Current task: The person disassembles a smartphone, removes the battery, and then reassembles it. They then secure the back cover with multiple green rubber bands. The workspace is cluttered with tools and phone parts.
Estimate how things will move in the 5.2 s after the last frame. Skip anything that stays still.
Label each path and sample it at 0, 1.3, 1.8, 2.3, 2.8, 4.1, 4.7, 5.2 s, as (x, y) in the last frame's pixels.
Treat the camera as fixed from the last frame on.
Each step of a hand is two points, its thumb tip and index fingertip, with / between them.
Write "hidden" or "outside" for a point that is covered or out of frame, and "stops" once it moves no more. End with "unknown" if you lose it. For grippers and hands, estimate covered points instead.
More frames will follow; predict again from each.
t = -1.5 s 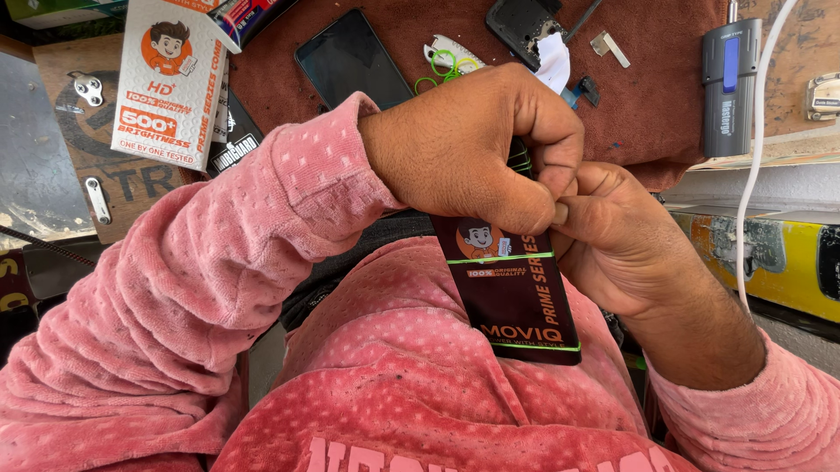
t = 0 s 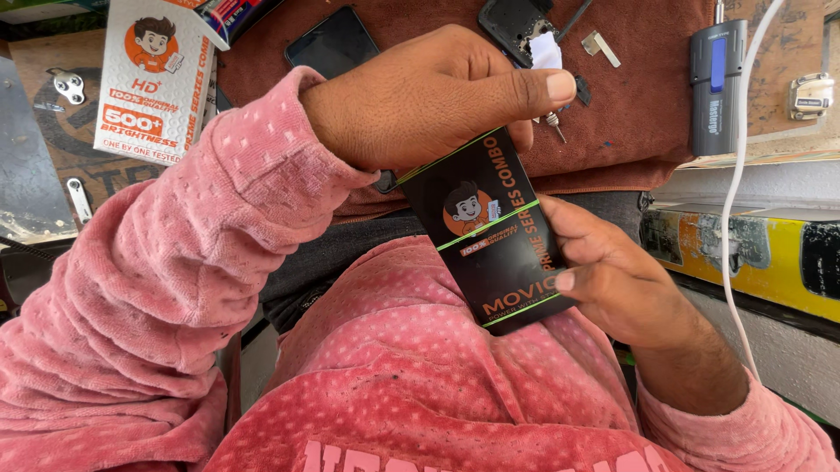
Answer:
black smartphone with MOVIQ screen film and green rubber bands: (483, 216) (493, 214) (491, 210) (505, 215) (514, 192) (484, 190) (537, 114) (533, 106)
left hand: (566, 91)/(517, 155) (553, 115)/(536, 131) (543, 110)/(542, 117) (567, 92)/(569, 94) (533, 164)/(508, 88) (465, 213)/(476, 173) (533, 115)/(538, 85) (527, 107)/(535, 104)
right hand: (559, 279)/(503, 203) (552, 295)/(513, 204) (543, 262)/(508, 196) (546, 264)/(516, 208) (558, 276)/(535, 190) (519, 188)/(514, 174) (549, 132)/(581, 107) (558, 124)/(569, 115)

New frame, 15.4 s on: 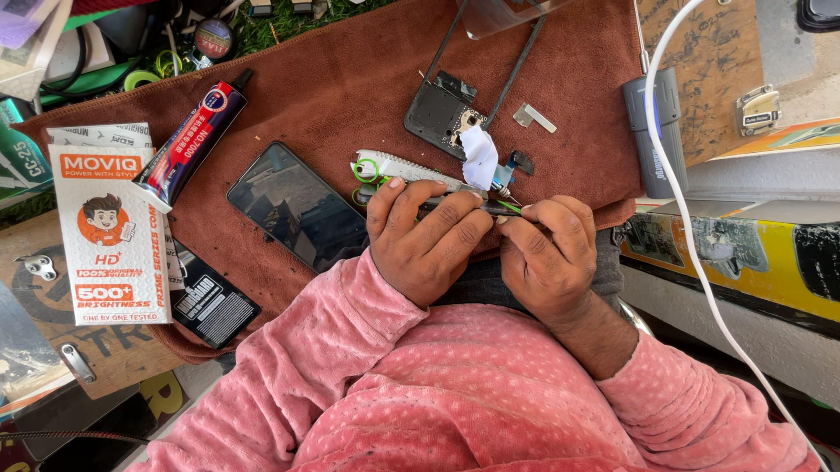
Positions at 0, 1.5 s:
black smartphone with MOVIQ screen film and green rubber bands: (459, 206) (349, 279)
left hand: (474, 219)/(485, 213) (240, 224)/(359, 186)
right hand: (505, 216)/(502, 217) (387, 413)/(393, 302)

